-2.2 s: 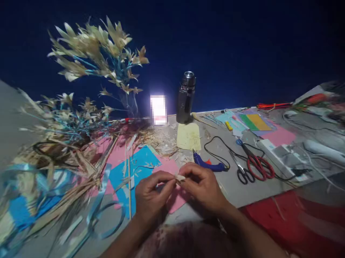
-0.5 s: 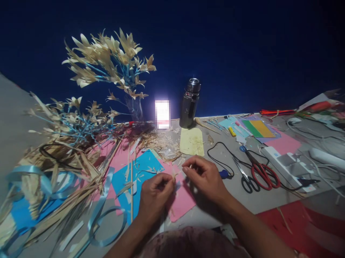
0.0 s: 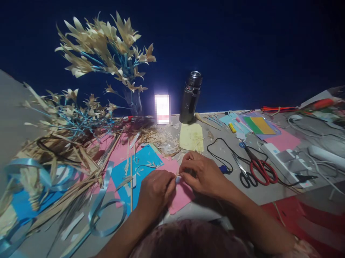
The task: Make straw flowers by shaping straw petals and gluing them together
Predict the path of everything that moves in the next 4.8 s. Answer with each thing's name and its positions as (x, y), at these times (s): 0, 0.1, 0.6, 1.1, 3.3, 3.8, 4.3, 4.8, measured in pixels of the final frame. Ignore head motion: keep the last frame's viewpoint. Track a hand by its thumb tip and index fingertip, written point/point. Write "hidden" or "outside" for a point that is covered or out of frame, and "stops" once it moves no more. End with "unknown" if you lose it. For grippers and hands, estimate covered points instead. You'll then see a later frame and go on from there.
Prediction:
small straw flower: (177, 178) (178, 178) (179, 180) (171, 170) (152, 159) (168, 164) (180, 170) (181, 170)
pale straw petal: hidden hidden hidden hidden hidden (179, 165) (184, 175) (187, 171)
left hand: (173, 177)/(174, 183) (173, 177)/(174, 185) (175, 180)/(177, 189) (169, 174)/(170, 181) (153, 160)/(153, 169) (174, 166)/(169, 170) (184, 172)/(178, 178) (187, 174)/(182, 177)
right hand: (184, 174)/(181, 176) (185, 174)/(182, 177) (183, 170)/(182, 175) (187, 165)/(187, 170) (178, 128)/(178, 130) (185, 160)/(180, 164) (190, 172)/(183, 173) (188, 171)/(189, 171)

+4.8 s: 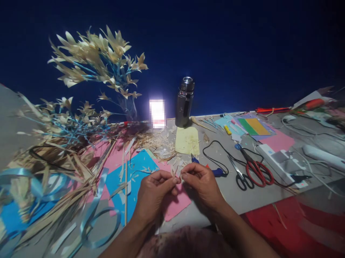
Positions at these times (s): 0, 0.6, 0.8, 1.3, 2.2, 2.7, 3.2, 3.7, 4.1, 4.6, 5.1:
small straw flower: (174, 175) (174, 180) (176, 180) (175, 177) (168, 175) (170, 175) (170, 168) stops
blue hot glue gun: (209, 170) (209, 170) (209, 170) (209, 170) (209, 170) (200, 167) (202, 168) (208, 176) (202, 176) stops
pale straw petal: (180, 176) (181, 180) (180, 182) (179, 178) (178, 180) (176, 174) (174, 166) stops
left hand: (179, 179)/(175, 182) (181, 184)/(175, 188) (181, 184)/(175, 189) (180, 180)/(175, 186) (177, 179)/(169, 183) (176, 176)/(168, 183) (174, 170)/(167, 177) (175, 168)/(167, 173) (175, 169)/(168, 175) stops
right hand: (180, 176)/(182, 176) (181, 178)/(183, 178) (179, 180)/(181, 180) (180, 177)/(182, 176) (185, 177)/(180, 180) (203, 172)/(194, 163) (210, 175)/(203, 166) (208, 188)/(200, 177) (204, 186)/(198, 183) (204, 187)/(201, 184) (205, 186)/(201, 184)

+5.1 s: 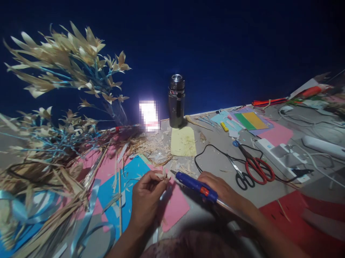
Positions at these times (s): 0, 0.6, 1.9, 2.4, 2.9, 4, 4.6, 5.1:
small straw flower: (164, 176) (163, 178) (172, 183) (179, 188) (179, 188) (177, 192) (177, 205) (171, 205)
blue hot glue gun: (197, 186) (198, 176) (199, 169) stops
pale straw petal: (169, 173) (169, 174) (180, 181) (181, 188) (180, 188) hidden hidden hidden
left hand: (170, 180)/(160, 184) (169, 180)/(161, 186) (178, 186)/(171, 192) (181, 188)/(178, 193) (182, 189)/(178, 193) (173, 195)/(178, 198) (180, 209)/(177, 206) (175, 205)/(172, 206)
right hand: (202, 193)/(199, 191) (207, 181)/(200, 175) (182, 177)/(180, 181) (178, 180)/(180, 182) (178, 179)/(178, 183) (181, 191)/(180, 195) (181, 199)/(180, 205) (177, 203)/(176, 204)

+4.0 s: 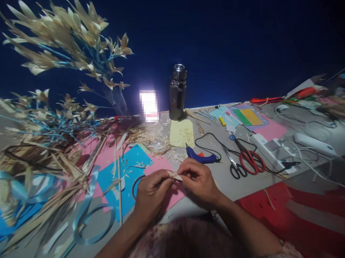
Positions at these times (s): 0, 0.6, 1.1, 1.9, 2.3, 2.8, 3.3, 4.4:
small straw flower: (176, 176) (175, 186) (170, 186) (173, 186) (171, 184) (170, 186) (147, 176) (128, 162)
left hand: (172, 179)/(176, 181) (178, 189)/(175, 187) (173, 186)/(171, 187) (173, 185)/(173, 189) (174, 186)/(173, 189) (172, 186)/(169, 189) (151, 174)/(150, 182) (136, 163)/(136, 169)
right hand: (179, 175)/(178, 179) (179, 181)/(178, 186) (175, 184)/(175, 185) (180, 184)/(175, 188) (179, 185)/(175, 187) (184, 179)/(179, 184) (187, 145)/(189, 149) (162, 133)/(161, 135)

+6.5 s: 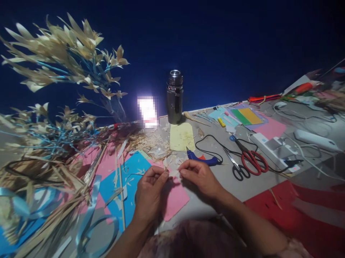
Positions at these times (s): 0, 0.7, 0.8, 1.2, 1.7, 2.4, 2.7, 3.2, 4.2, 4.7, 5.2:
small straw flower: (165, 167) (162, 161) (162, 160) (162, 161) (162, 162) (162, 161) (162, 162) (161, 162) (161, 163) (160, 163) (158, 165)
blue hot glue gun: (199, 159) (203, 160) (206, 159) (196, 183) (194, 184) (197, 180) (197, 181) (195, 187) (193, 185) (196, 171) (217, 149)
left hand: (171, 171)/(165, 176) (166, 164)/(160, 169) (166, 163)/(161, 168) (165, 162)/(160, 167) (165, 163)/(159, 168) (165, 164)/(160, 169) (165, 164)/(160, 169) (164, 165)/(158, 169) (163, 166)/(157, 170) stops
right hand: (182, 170)/(182, 172) (211, 164)/(203, 156) (213, 166)/(205, 157) (206, 193)/(194, 182) (207, 192)/(195, 181) (207, 188)/(197, 177) (206, 189)/(195, 178) (207, 193)/(195, 183) (205, 192)/(194, 182) (203, 175)/(197, 167) (222, 153)/(215, 146)

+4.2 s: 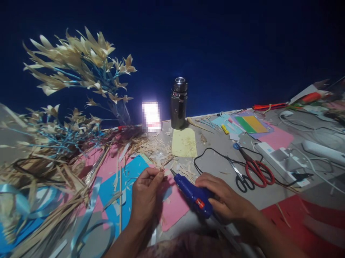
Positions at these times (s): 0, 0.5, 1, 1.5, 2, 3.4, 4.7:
small straw flower: (162, 168) (161, 169) (159, 170) (163, 170) (168, 176) (164, 182) (160, 187)
blue hot glue gun: (194, 194) (197, 179) (220, 157) (202, 166) (205, 169) stops
pale straw petal: hidden hidden hidden hidden (172, 180) (169, 190) (174, 185)
left hand: (164, 172)/(158, 176) (164, 172)/(157, 176) (164, 173)/(157, 177) (167, 173)/(160, 177) (170, 178)/(165, 182) (170, 187)/(162, 189) (167, 193)/(165, 194)
right hand: (206, 203)/(195, 191) (205, 184)/(199, 175) (225, 161)/(218, 154) (209, 171)/(202, 165) (179, 178)/(175, 181) (176, 184)/(172, 188) (173, 185)/(176, 188)

